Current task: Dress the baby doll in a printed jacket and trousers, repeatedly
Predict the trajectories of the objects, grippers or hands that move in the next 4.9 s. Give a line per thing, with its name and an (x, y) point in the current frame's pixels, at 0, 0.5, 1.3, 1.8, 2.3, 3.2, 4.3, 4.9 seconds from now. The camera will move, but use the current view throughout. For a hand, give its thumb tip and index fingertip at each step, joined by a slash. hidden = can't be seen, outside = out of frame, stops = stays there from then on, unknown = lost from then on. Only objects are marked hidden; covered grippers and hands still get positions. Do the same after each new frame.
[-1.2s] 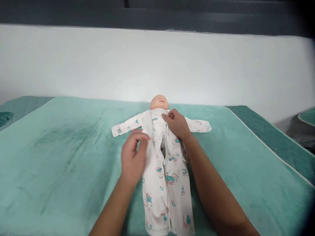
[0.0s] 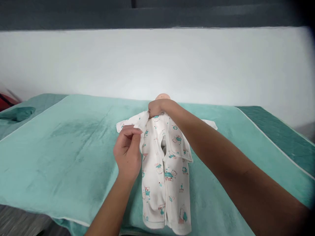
white printed baby jacket: (163, 132) (165, 131) (169, 129) (167, 132) stops
left hand: (138, 133)/(140, 135) (165, 150)/(174, 155) (157, 137)/(165, 137) (165, 107)/(167, 108) (164, 102)/(165, 104) (164, 104)/(163, 102) (164, 104)/(165, 104) (168, 105)/(167, 104)
right hand: (152, 118)/(154, 117) (160, 110)/(149, 109) (176, 103)/(179, 106) (171, 108)/(173, 112) (168, 106)/(167, 107) (167, 105)/(166, 106) (169, 105)/(166, 108) (166, 109)/(167, 107)

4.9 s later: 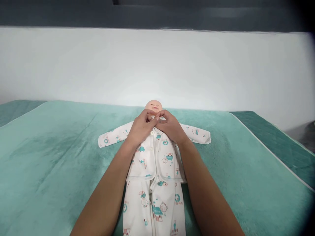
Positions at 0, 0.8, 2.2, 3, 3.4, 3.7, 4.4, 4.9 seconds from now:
white printed baby jacket: (156, 149) (155, 149) (155, 149) (154, 149) (154, 150) (154, 152) (152, 154) (153, 152)
left hand: (157, 118)/(157, 115) (154, 118)/(152, 117) (152, 132)/(152, 134) (156, 130)/(154, 134) (157, 133)/(153, 130) (153, 135)/(151, 131) (155, 151)/(153, 153) (154, 146)/(152, 145)
right hand: (155, 123)/(157, 119) (155, 123)/(157, 119) (159, 135)/(162, 139) (155, 138)/(157, 133) (152, 144)/(154, 136) (151, 149)/(152, 133) (157, 149)/(162, 157) (161, 143)/(166, 151)

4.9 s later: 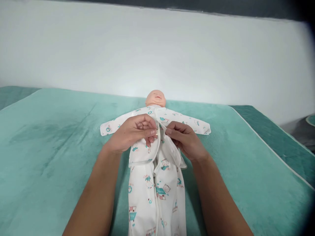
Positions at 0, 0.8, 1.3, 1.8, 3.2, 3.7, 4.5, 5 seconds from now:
left hand: (159, 131)/(157, 130) (161, 134)/(159, 133) (161, 136)/(158, 133) (158, 147)/(160, 142) (131, 174)/(132, 165) (116, 154)/(115, 145) (109, 147)/(109, 133) (127, 169)/(128, 166)
right hand: (166, 129)/(170, 137) (162, 133)/(168, 140) (158, 142)/(163, 139) (163, 141)/(167, 138) (177, 170)/(180, 171) (193, 156)/(190, 153) (196, 147)/(197, 141) (184, 179)/(182, 180)

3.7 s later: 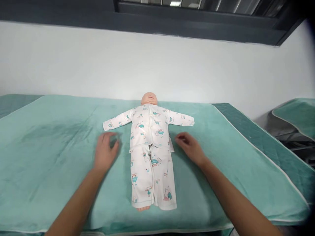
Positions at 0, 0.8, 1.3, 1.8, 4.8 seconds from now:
white printed baby trousers: (152, 170) (152, 170) (152, 170) (153, 167) (151, 158)
left hand: (119, 141)/(118, 136) (113, 138)/(112, 127) (129, 150)/(129, 151) (139, 207)/(137, 198) unknown
right hand: (179, 139)/(177, 138) (181, 132)/(182, 129) (172, 154)/(171, 156) (150, 204)/(146, 201) (153, 207)/(150, 174)

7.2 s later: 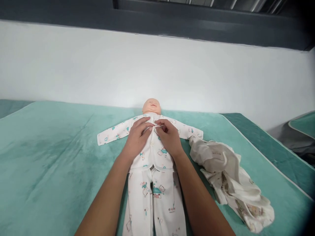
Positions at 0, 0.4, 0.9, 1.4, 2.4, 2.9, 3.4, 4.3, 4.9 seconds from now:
white printed baby jacket: (153, 142) (154, 140) (154, 143) (153, 142) (155, 142) (153, 138) (151, 137) (121, 151) (131, 147)
baby doll: (152, 131) (152, 131) (152, 131) (152, 131) (152, 131) (152, 131) (152, 131) (148, 128) (161, 127)
left hand: (151, 128)/(156, 126) (152, 127)/(153, 128) (152, 141)/(156, 139) (152, 144)/(152, 140) (146, 132)/(140, 136) (120, 131)/(123, 125) (128, 122)/(131, 119) (123, 121)/(123, 122) (116, 127)/(118, 124)
right hand: (159, 128)/(156, 123) (160, 130)/(156, 127) (160, 141)/(157, 139) (159, 141)/(155, 135) (165, 130)/(170, 140) (179, 128)/(176, 125) (176, 122)/(170, 119) (128, 129)/(130, 125) (144, 115)/(143, 114)

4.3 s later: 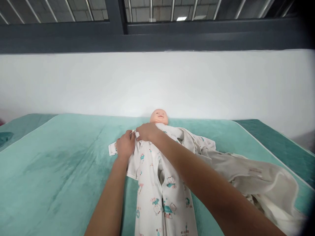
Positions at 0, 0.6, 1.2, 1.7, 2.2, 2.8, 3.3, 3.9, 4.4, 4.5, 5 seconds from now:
white printed baby jacket: (133, 164) (142, 160) (136, 161) (128, 161) (195, 163) (189, 153) (187, 154) (187, 154) (192, 158) stops
baby doll: (158, 140) (172, 141) (162, 143) (168, 145) (166, 141) (155, 141) (152, 143) (150, 141) (158, 142) stops
white printed baby trousers: (164, 200) (164, 200) (164, 200) (164, 200) (164, 200) (164, 200) (164, 200) (164, 200) (164, 200) (164, 200) (163, 219)
left hand: (134, 133)/(134, 133) (128, 138)/(129, 136) (128, 145)/(132, 135) (158, 134)/(162, 128) (186, 140)/(186, 137) (171, 137)/(174, 134) (168, 134)/(171, 130) (166, 132)/(169, 127) (179, 135)/(178, 132) (166, 135)/(163, 131) (155, 145)/(152, 148)
right hand: (139, 141)/(140, 137) (154, 128)/(153, 126) (149, 130)/(146, 128) (187, 139)/(185, 133) (195, 137)/(189, 133) (200, 136)/(194, 133) (202, 138)/(196, 135) (202, 140)/(200, 133) (198, 133)/(195, 128) (182, 137)/(179, 131) (168, 147)/(172, 146)

